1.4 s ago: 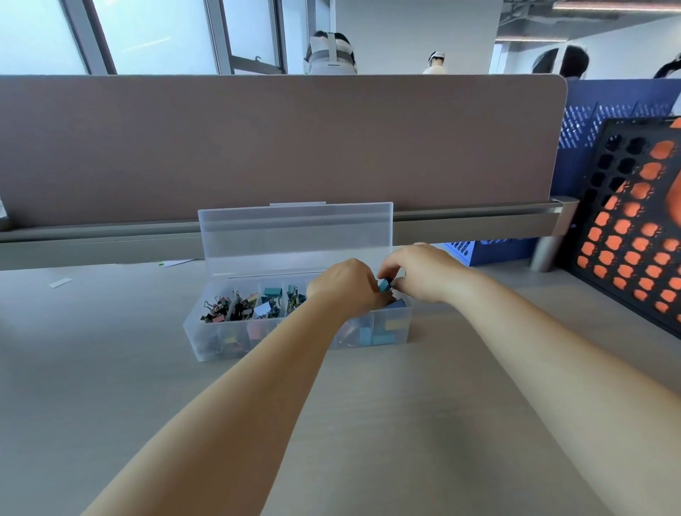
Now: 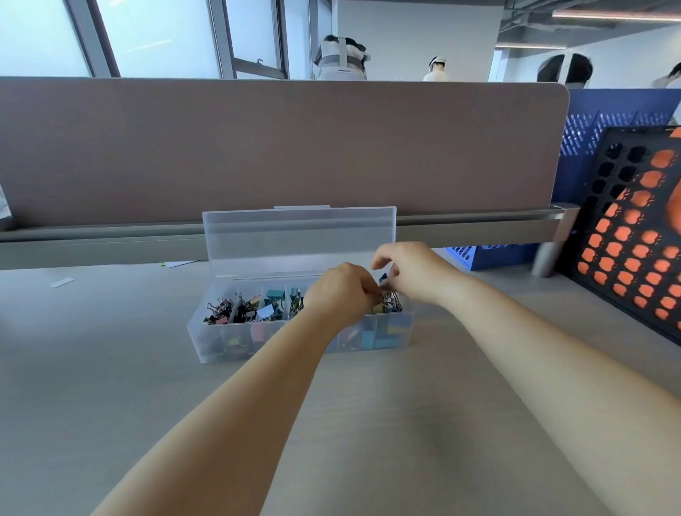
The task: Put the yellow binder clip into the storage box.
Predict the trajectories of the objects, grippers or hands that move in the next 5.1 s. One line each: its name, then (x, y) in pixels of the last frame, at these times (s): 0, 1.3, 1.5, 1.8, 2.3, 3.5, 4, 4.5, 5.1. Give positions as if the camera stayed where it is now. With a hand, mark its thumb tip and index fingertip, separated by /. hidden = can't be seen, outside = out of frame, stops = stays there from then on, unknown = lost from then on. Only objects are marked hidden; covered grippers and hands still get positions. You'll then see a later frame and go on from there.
clear plastic storage box with hinged lid: (301, 305) (301, 305) (301, 305) (301, 305) (301, 305) (308, 304) (305, 302) (304, 328) (301, 330)
teal binder clip: (384, 280) (392, 291) (391, 292) hidden hidden hidden hidden hidden hidden
left hand: (376, 292)/(379, 292) (374, 298)/(373, 302) (374, 300)/(375, 304) (385, 293)/(375, 280) (375, 283)/(385, 283) (208, 233)/(216, 196) (200, 229)/(216, 209) (237, 313)/(232, 288) (247, 311)/(248, 301)
right hand: (389, 279)/(376, 269) (402, 274)/(400, 274) (393, 276)/(399, 284) (402, 279)/(389, 290) (405, 287)/(384, 296) (375, 228)/(363, 195) (374, 224)/(360, 206) (370, 297)/(361, 289) (349, 319)/(349, 306)

